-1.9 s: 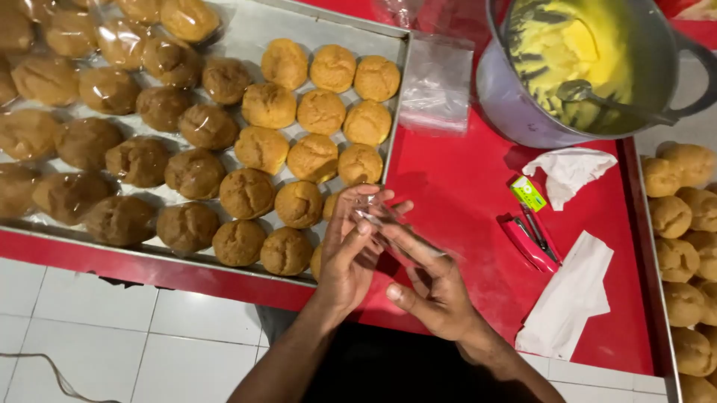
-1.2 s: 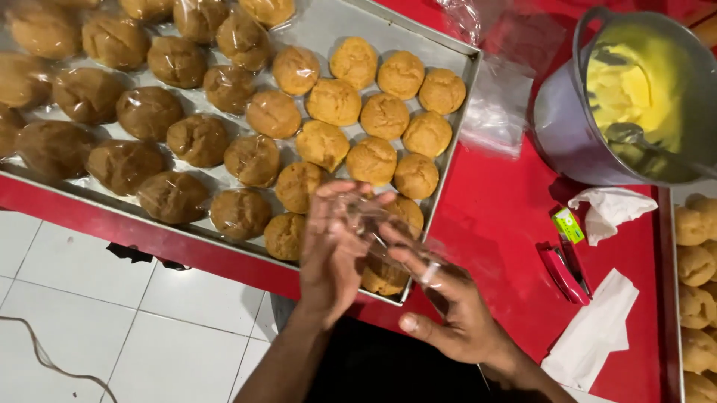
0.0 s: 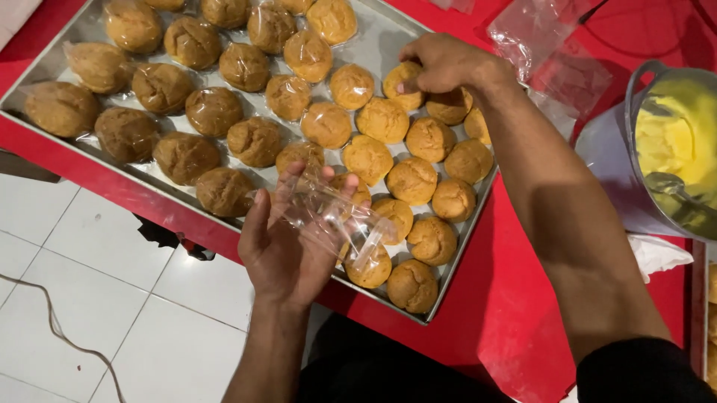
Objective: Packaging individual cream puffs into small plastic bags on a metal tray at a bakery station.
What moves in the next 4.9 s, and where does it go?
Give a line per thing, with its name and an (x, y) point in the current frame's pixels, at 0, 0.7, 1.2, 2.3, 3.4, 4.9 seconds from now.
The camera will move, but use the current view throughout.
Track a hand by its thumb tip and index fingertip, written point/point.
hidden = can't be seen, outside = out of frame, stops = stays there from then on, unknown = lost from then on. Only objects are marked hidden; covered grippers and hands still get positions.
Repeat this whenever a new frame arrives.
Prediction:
small clear plastic bag: (336, 217) (355, 214) (428, 231) (475, 255) (475, 253) (489, 281)
golden cream puff: (404, 85) (482, 122) (450, 295) (482, 275) (478, 273) (489, 288)
left hand: (263, 194)/(300, 170) (288, 194)/(317, 169) (374, 204)/(385, 182) (470, 240)/(467, 214) (479, 243)/(471, 213) (488, 314)/(493, 255)
right hand: (396, 92)/(401, 63) (493, 121)/(494, 103) (473, 319)/(462, 275) (496, 308)/(516, 313) (493, 304)/(514, 315) (502, 313)/(500, 287)

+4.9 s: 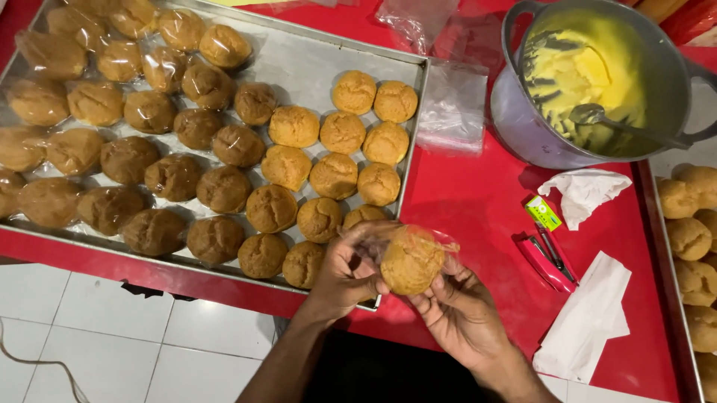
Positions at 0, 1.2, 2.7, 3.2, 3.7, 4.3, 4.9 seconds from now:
small clear plastic bag: (406, 254) (402, 258) (410, 263) (402, 263) (398, 269) (407, 265) (412, 263)
golden cream puff: (411, 261) (401, 263) (408, 264) (398, 264) (397, 270) (396, 266) (400, 264)
left hand: (388, 286)/(398, 228) (382, 300)/(393, 223) (368, 261)/(368, 255) (350, 253)/(354, 248) (402, 311)/(397, 233) (407, 303)/(397, 232) (413, 299)/(396, 233)
right hand: (433, 282)/(429, 258) (424, 282)/(413, 250) (433, 282)/(416, 246) (425, 281)/(416, 247) (424, 285)/(409, 248) (422, 278)/(414, 243) (425, 276)/(426, 242)

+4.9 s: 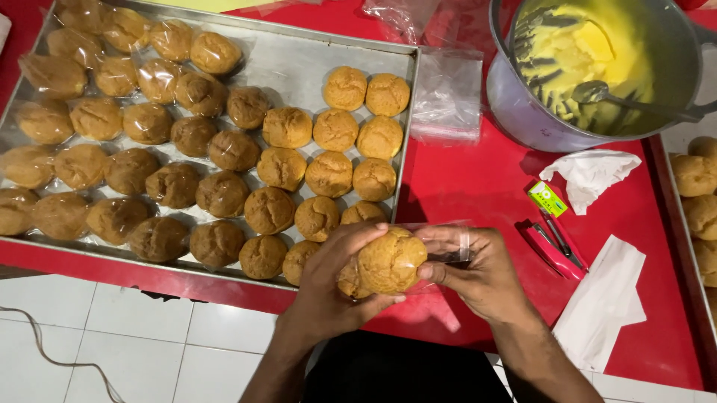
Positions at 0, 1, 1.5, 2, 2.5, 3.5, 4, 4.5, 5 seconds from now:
small clear plastic bag: (403, 260) (415, 251) (440, 265) (440, 266) (432, 259) (450, 246) (466, 199) (502, 164) (505, 142)
golden cream puff: (391, 261) (409, 258) (432, 279) (434, 282) (428, 274) (449, 262) (464, 220) (497, 181) (499, 167)
left hand: (404, 296)/(383, 231) (356, 255)/(388, 228) (399, 287)/(427, 258) (399, 297)/(435, 264) (391, 299)/(423, 258) unknown
right hand: (418, 272)/(419, 237) (439, 252)/(426, 225) (459, 264)/(437, 241) (453, 261)/(425, 246) (458, 225)/(436, 214) (449, 221)/(448, 212) (462, 174)/(464, 171) (538, 132)/(543, 133) (528, 117)/(534, 123)

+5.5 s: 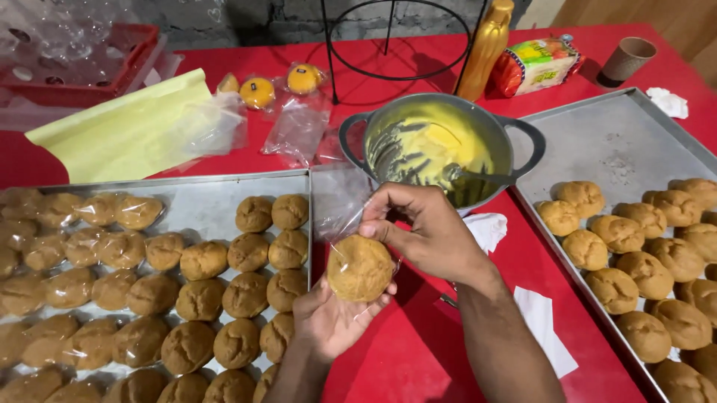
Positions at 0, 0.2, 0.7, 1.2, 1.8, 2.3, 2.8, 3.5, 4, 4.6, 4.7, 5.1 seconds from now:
small clear plastic bag: (361, 252) (357, 254) (345, 244) (324, 238) (294, 250) (283, 253) (286, 254) (286, 265) stops
golden cream puff: (360, 268) (357, 268) (343, 250) (323, 241) (289, 254) (283, 255) (285, 256) (284, 269) stops
left hand: (329, 287)/(368, 253) (328, 286)/(370, 257) (312, 256)/(343, 238) (282, 271)/(307, 230) (290, 290)/(261, 242) (290, 292)/(247, 232) (288, 288)/(252, 238) (290, 301)/(250, 252) (296, 296)/(252, 251) (297, 296)/(252, 254) stops
right hand: (358, 228)/(366, 226) (351, 228)/(360, 225) (345, 242)/(342, 219) (332, 241)/(321, 207) (313, 260)/(293, 223) (317, 263)/(292, 221) (311, 274)/(282, 230) (312, 280)/(285, 242) (303, 285)/(276, 245) (301, 278)/(283, 251) (300, 278)/(278, 248) (303, 277)/(288, 243)

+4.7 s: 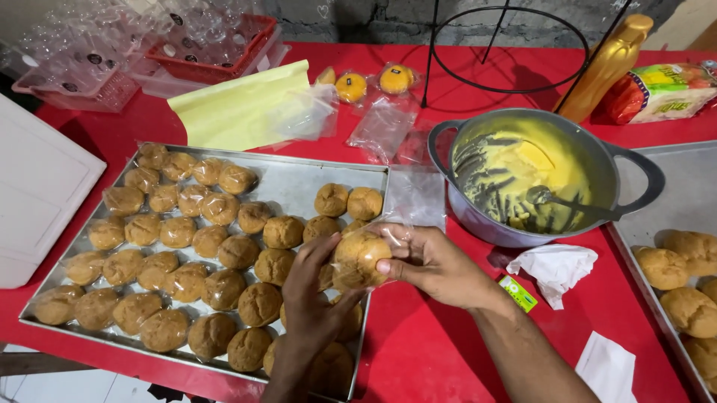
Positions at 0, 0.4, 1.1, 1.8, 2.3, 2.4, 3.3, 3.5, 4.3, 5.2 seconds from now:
small clear plastic bag: (370, 253) (369, 253) (364, 257) (363, 260) (361, 264) (362, 264) (363, 258) (347, 255) (334, 243) (332, 242)
golden cream puff: (362, 259) (363, 258) (361, 262) (359, 264) (358, 269) (359, 270) (352, 267) (338, 264) (326, 260) (323, 258)
left hand: (368, 281)/(337, 237) (367, 279)/(336, 240) (374, 283)/(337, 242) (375, 285)/(338, 241) (384, 297)/(339, 246) (384, 296)/(340, 246) (369, 294)/(336, 242) (353, 297)/(332, 242) (343, 292)/(325, 242) (345, 288)/(322, 242)
right hand: (378, 267)/(360, 235) (379, 267)/(369, 232) (378, 266)/(368, 233) (375, 266)/(366, 236) (375, 272)/(364, 241) (375, 273)/(365, 244) (406, 287)/(393, 223) (421, 259)/(418, 208) (367, 266)/(366, 268) (374, 281)/(371, 254)

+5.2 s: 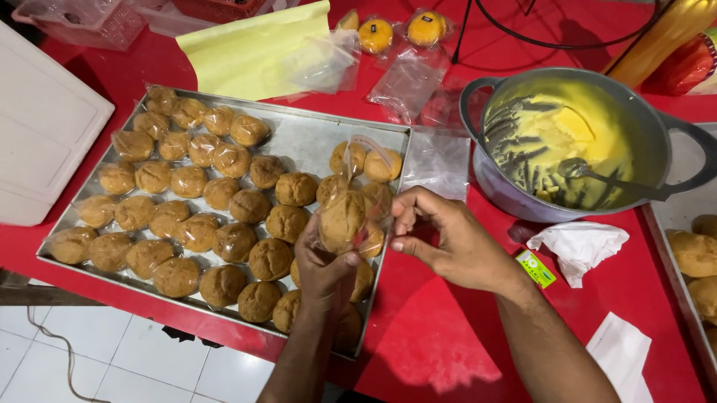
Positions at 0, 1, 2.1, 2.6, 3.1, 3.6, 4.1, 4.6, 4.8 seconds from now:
small clear plastic bag: (352, 204) (387, 242) (392, 236) (399, 251) (432, 266) (458, 293) (449, 290) (440, 287) (437, 286)
golden cream puff: (342, 219) (379, 246) (386, 238) (391, 257) (428, 277) (457, 307) (449, 301) (441, 305) (439, 300)
left hand: (364, 252)/(341, 202) (395, 261)/(353, 224) (404, 280)/(369, 207) (363, 255)/(373, 233) (401, 279)/(405, 269) (432, 303)/(431, 303) (427, 300)/(427, 294) (431, 276)/(431, 277) (424, 269)/(423, 273)
right hand: (394, 247)/(393, 219) (416, 238)/(402, 209) (404, 249)/(378, 220) (401, 267)/(374, 240) (425, 265)/(446, 269) (451, 281)/(470, 303) (454, 324)/(426, 296) (446, 314)/(424, 297) (447, 306)/(421, 275)

